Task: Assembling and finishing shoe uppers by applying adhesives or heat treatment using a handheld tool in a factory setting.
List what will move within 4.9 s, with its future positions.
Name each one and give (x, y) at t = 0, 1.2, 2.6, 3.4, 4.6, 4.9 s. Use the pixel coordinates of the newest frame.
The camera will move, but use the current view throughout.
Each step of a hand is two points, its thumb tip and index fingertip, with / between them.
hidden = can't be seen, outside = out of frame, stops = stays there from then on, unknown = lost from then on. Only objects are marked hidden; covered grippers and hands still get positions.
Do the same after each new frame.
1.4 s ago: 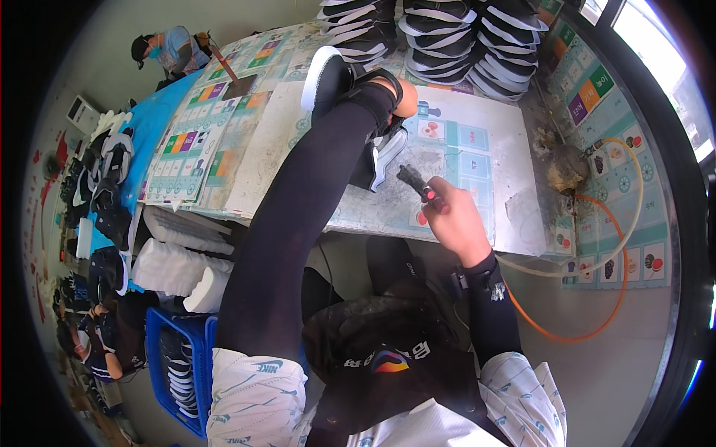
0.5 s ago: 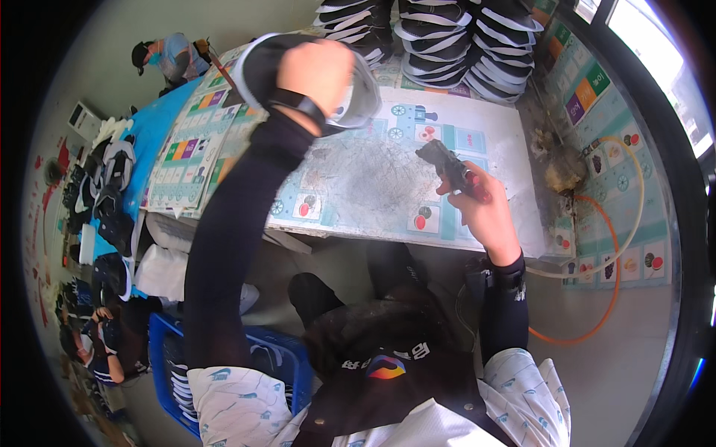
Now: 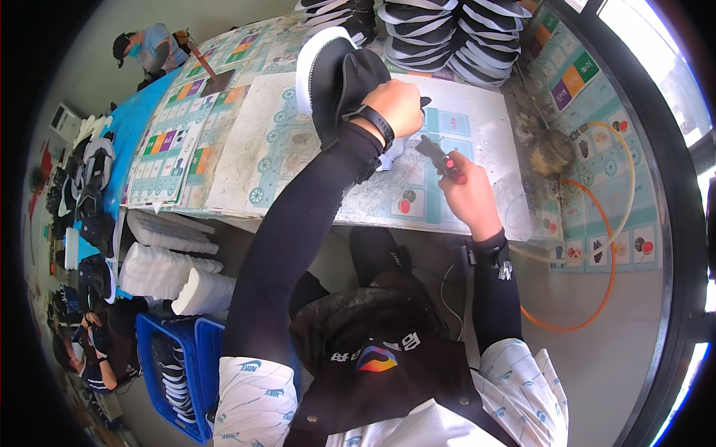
black shoe upper with gray lining: (349, 89) (345, 104) (352, 103) (347, 110) (332, 84) (348, 130)
glue spray gun with hoses: (441, 161) (441, 160) (442, 164) (413, 175) (480, 166) (487, 183)
left hand: (411, 106)/(405, 105) (364, 119)/(349, 104) (356, 160)/(359, 152) (347, 154)/(364, 134) (289, 61)/(280, 41) (290, 104)/(287, 83)
right hand: (448, 176)/(444, 167) (445, 181)/(440, 171) (442, 180)/(439, 175) (418, 190)/(413, 187) (474, 185)/(485, 169) (407, 126)/(403, 150)

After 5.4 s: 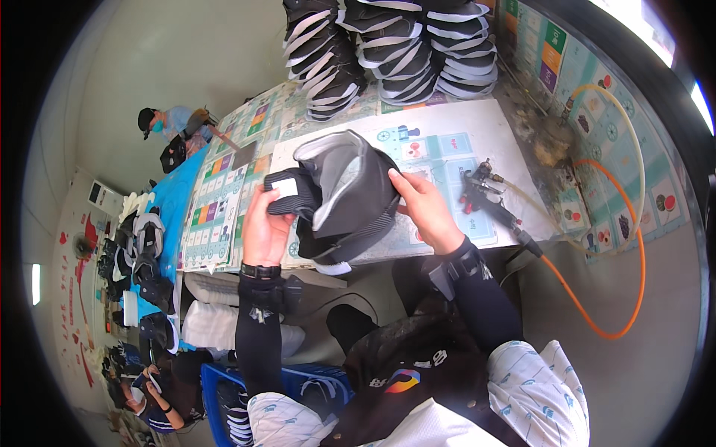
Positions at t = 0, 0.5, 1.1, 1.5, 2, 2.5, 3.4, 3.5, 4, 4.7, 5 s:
black shoe upper with gray lining: (339, 196) (359, 178) (348, 183) (340, 187) (328, 204) (332, 197) (371, 179) stops
glue spray gun with hoses: (483, 194) (483, 194) (483, 194) (483, 194) (483, 194) (483, 194) (469, 197) (468, 198) (435, 212) (447, 220) (445, 230)
left hand: (273, 188)/(276, 178) (298, 187)/(298, 181) (280, 186)/(281, 172) (267, 187)/(269, 172) (270, 187)/(270, 163) (285, 176)/(288, 154) (378, 175)/(345, 143) (378, 177)/(345, 143) (359, 161)/(339, 145) stops
right hand: (396, 167)/(383, 171) (380, 198)/(397, 188) (375, 222)/(381, 197) (370, 228)/(377, 203) (393, 186)/(392, 170) (420, 179)/(433, 167) (471, 222)/(464, 203) (468, 222)/(461, 205) (426, 229)/(427, 222) (439, 237)/(442, 230) (441, 247)/(440, 239)

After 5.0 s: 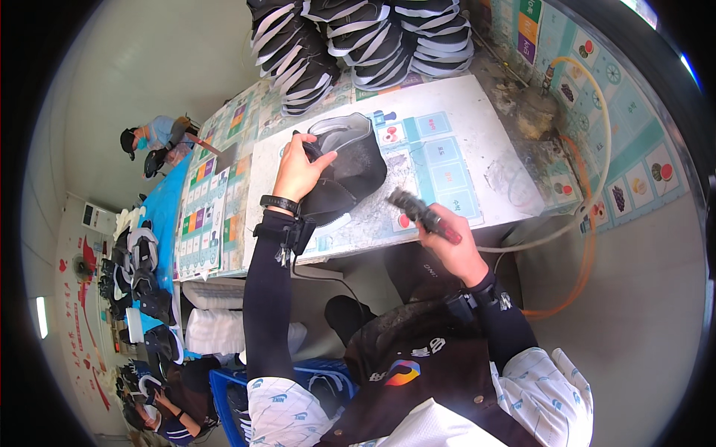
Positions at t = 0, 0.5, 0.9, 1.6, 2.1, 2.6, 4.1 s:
black shoe upper with gray lining: (343, 168) (345, 166) (324, 140) (332, 158) (321, 143) (333, 158) (330, 156)
glue spray gun with hoses: (423, 216) (438, 206) (437, 208) (407, 239) (431, 217) (399, 248) (404, 229)
left hand: (331, 152)/(311, 138) (333, 149)/(312, 140) (286, 116)/(289, 106) (313, 126)/(312, 123) (285, 114)/(284, 96) (309, 125)/(311, 108) (310, 134)/(321, 123)
right hand: (422, 233)/(421, 225) (434, 226)/(433, 219) (436, 231)/(429, 217) (417, 252)/(419, 243) (432, 239)/(431, 225) (412, 261)/(411, 244) (416, 242)/(415, 229)

